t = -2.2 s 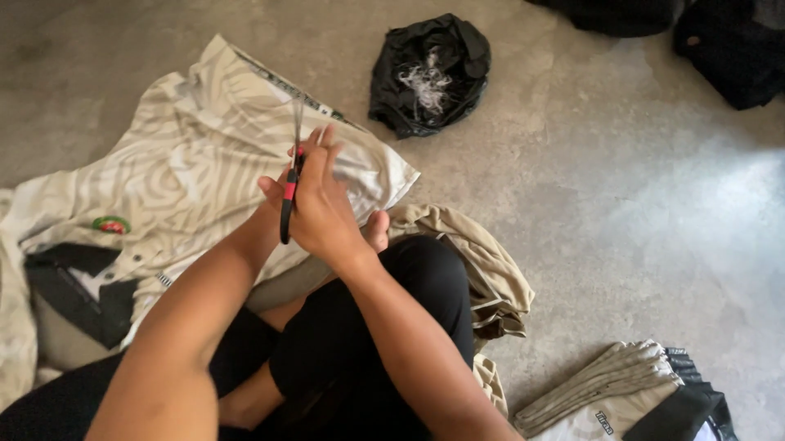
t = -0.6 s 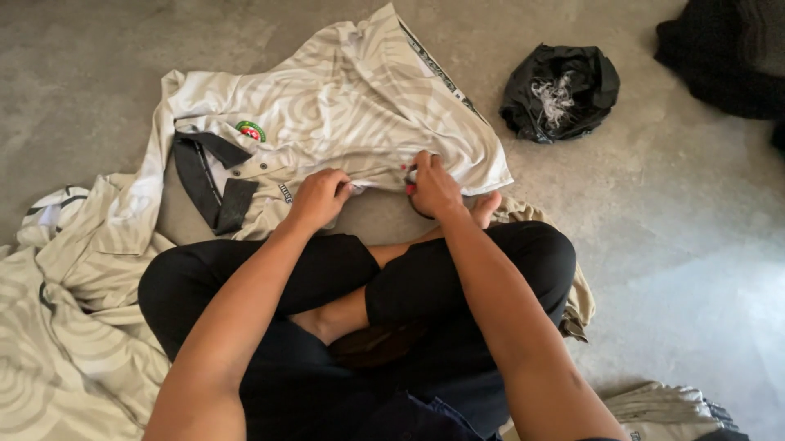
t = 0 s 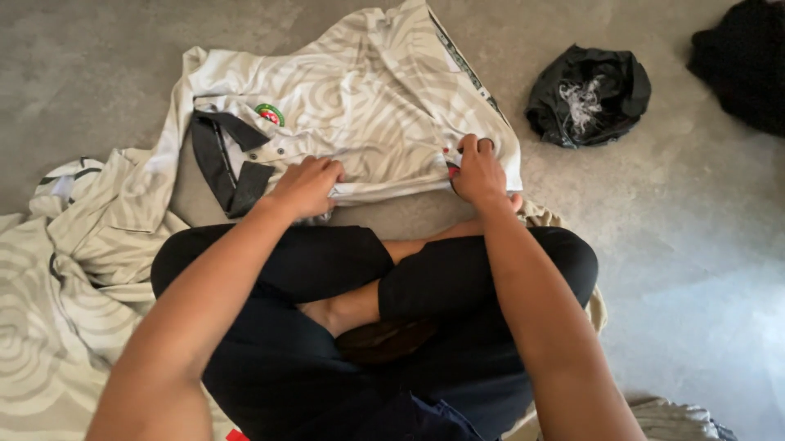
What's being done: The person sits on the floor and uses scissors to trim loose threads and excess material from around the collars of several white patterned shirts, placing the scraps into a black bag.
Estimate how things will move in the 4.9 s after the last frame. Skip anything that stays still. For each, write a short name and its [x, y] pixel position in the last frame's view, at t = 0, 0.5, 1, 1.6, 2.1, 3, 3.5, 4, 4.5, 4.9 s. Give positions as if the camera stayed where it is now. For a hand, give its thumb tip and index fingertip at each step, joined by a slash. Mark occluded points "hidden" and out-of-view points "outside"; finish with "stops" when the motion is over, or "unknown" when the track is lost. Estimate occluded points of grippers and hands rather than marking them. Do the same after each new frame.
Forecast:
red and black scissors: [451, 163] [461, 161] [431, 104] [443, 64] [455, 115] [471, 122] [487, 170] [466, 168] [489, 146] [509, 156]
white patterned polo shirt with black collar: [356, 125] [344, 132] [346, 126] [345, 115] [354, 116] [349, 105] [352, 110] [355, 112] [356, 102] [352, 104]
left hand: [335, 201]/[336, 180] [317, 187]/[303, 174] [277, 121]/[246, 87] [273, 104]/[237, 61] [278, 123]/[250, 85] [271, 147]/[243, 121] [318, 219]/[306, 191] [295, 175]/[295, 174] [279, 156]/[250, 117] [269, 186]/[242, 143]
right hand: [456, 172]/[465, 149] [465, 173]/[471, 150] [421, 115]/[431, 92] [438, 80]/[445, 50] [461, 127]/[448, 91] [468, 131]/[472, 104] [486, 186]/[482, 166] [471, 176]/[460, 157] [489, 155]/[493, 133] [513, 172]/[513, 143]

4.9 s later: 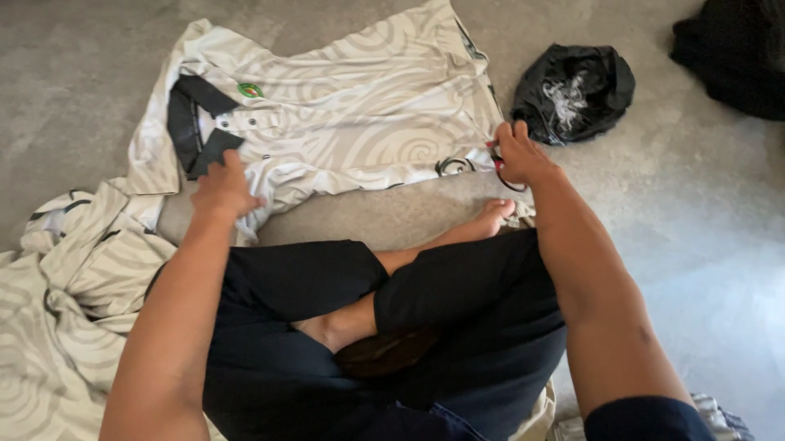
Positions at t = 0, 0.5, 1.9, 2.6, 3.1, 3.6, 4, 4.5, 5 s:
red and black scissors: [497, 157] [504, 132] [503, 124] [458, 146] [387, 154] [330, 181] [318, 192] [323, 181] [334, 174]
left hand: [261, 204]/[231, 163] [211, 151]/[207, 148] [219, 176]/[185, 148] [203, 159]/[200, 164] [229, 143]/[221, 118] [244, 188]/[241, 164] [246, 191]/[242, 171] [282, 180]/[288, 173] [286, 172]/[288, 164]
right hand: [502, 172]/[500, 144] [505, 141]/[511, 120] [502, 132]/[509, 111] [453, 173]/[463, 145] [379, 174]/[388, 153] [298, 194]/[322, 178] [293, 210]/[313, 188] [307, 191]/[320, 176] [320, 184]/[334, 167]

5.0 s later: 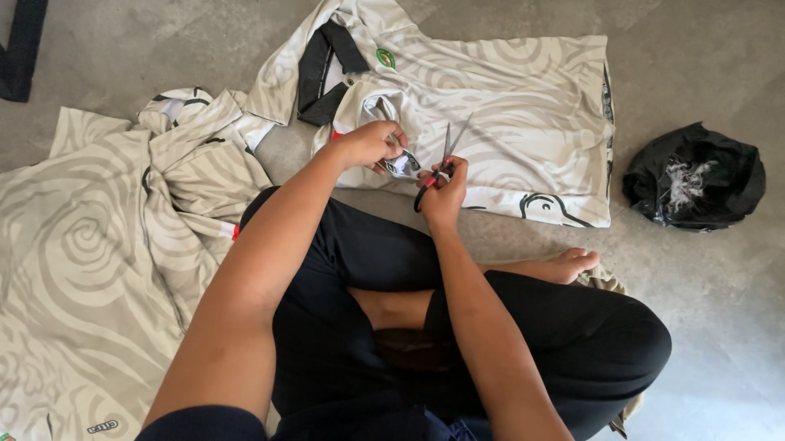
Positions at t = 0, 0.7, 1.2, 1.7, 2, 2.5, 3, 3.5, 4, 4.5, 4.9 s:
red and black scissors: [442, 169] [440, 166] [445, 166] [448, 166] [430, 177] [444, 171] [464, 180] [450, 179] [490, 183] [642, 231] [641, 252]
left hand: [401, 150]/[404, 143] [408, 164]/[413, 149] [396, 154]/[398, 145] [404, 143]/[411, 144] [407, 160]/[416, 150] [380, 155]/[383, 158] [387, 159]/[380, 164] [385, 157]/[384, 149] [376, 163]/[359, 161] [349, 180]/[360, 132] [358, 173]/[365, 162]
right hand: [424, 173]/[445, 162] [418, 172]/[443, 163] [428, 173]/[450, 163] [433, 173]/[454, 164] [416, 173]/[437, 165] [424, 177]/[453, 167] [434, 177]/[458, 170] [426, 177]/[441, 170] [469, 186]/[485, 184] [610, 242]/[636, 228] [615, 258]/[651, 252]

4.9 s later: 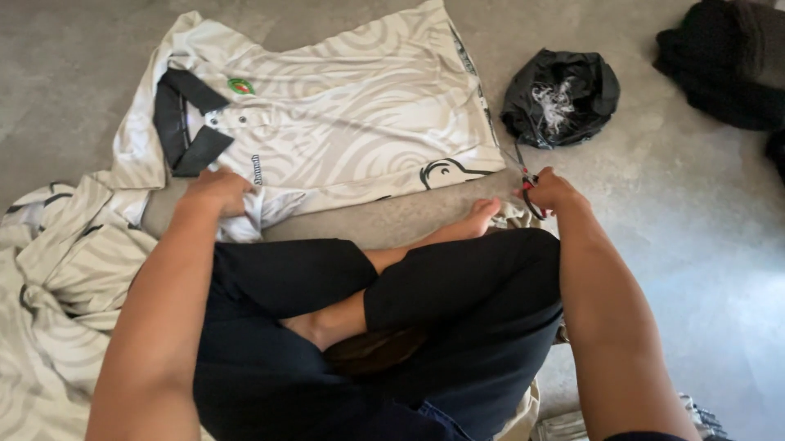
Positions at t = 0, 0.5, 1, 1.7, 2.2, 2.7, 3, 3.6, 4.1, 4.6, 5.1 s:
white patterned polo shirt with black collar: [329, 125] [329, 125] [328, 123] [318, 105] [320, 133] [321, 133] [327, 131] [329, 128] [325, 134] [331, 132] [331, 132]
left hand: [245, 208]/[252, 194] [250, 189]/[244, 197] [259, 215]/[237, 187] [263, 184]/[244, 165] [272, 221]/[269, 222] [219, 187]/[192, 185] [191, 176]/[181, 177] [169, 151]/[161, 144] [177, 154]/[173, 138] [165, 146]/[165, 141] [160, 159]/[172, 150]
right hand: [515, 195]/[545, 178] [528, 193]/[543, 179] [453, 186]/[450, 149] [460, 159]/[463, 135] [483, 191]/[469, 186] [448, 183]/[439, 152] [447, 177]/[438, 147] [451, 174]/[444, 148] [508, 185]/[520, 168] [518, 205]/[530, 194] [516, 198]/[532, 180]

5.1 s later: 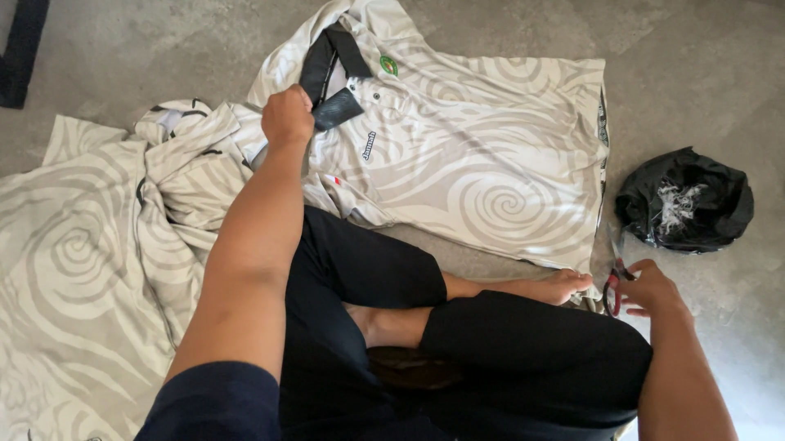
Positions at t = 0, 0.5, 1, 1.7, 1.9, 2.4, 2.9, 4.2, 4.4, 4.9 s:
red and black scissors: [617, 273] [614, 270] [614, 270] [613, 274] [612, 276] [611, 278] [614, 235] [380, 146] stops
left hand: [294, 114]/[307, 109] [298, 117]/[315, 116] [323, 124]/[324, 118] [343, 124]/[349, 120] [344, 129]/[353, 122] [342, 135]/[355, 119] [348, 136]/[358, 134] [350, 139]/[352, 143] [347, 141]/[348, 146] [354, 148]/[350, 150]
right hand: [610, 282]/[631, 271] [612, 291]/[626, 265] [604, 290]/[622, 266] [613, 293]/[623, 271] [612, 293]/[619, 279] [611, 294]/[616, 283] [599, 256]/[605, 231] [377, 159]/[391, 143] [376, 160]/[389, 147] [377, 162]/[389, 149]

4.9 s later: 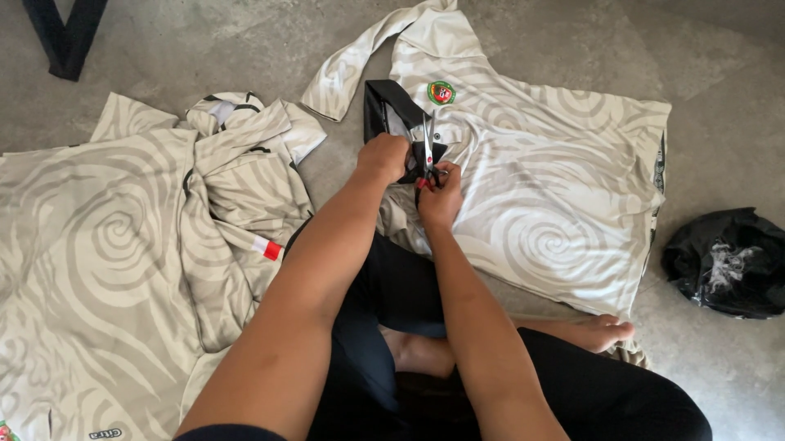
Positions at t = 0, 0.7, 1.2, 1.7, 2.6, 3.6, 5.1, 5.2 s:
red and black scissors: [428, 168] [433, 168] [434, 175] [426, 199] [424, 200] [426, 200] [475, 217] [503, 228]
left hand: [404, 165]/[399, 166] [400, 155]/[394, 160] [409, 155]/[407, 162] [411, 145]/[414, 144] [418, 136]/[414, 141] [414, 139]/[412, 141] [454, 141]/[457, 137] [479, 155]/[480, 153]
right hand: [422, 180]/[436, 169] [424, 178]/[442, 168] [428, 184]/[446, 175] [420, 197]/[402, 205] [426, 196]/[404, 218] [426, 195]/[405, 217] [473, 215]/[453, 228] [496, 234]/[488, 244]

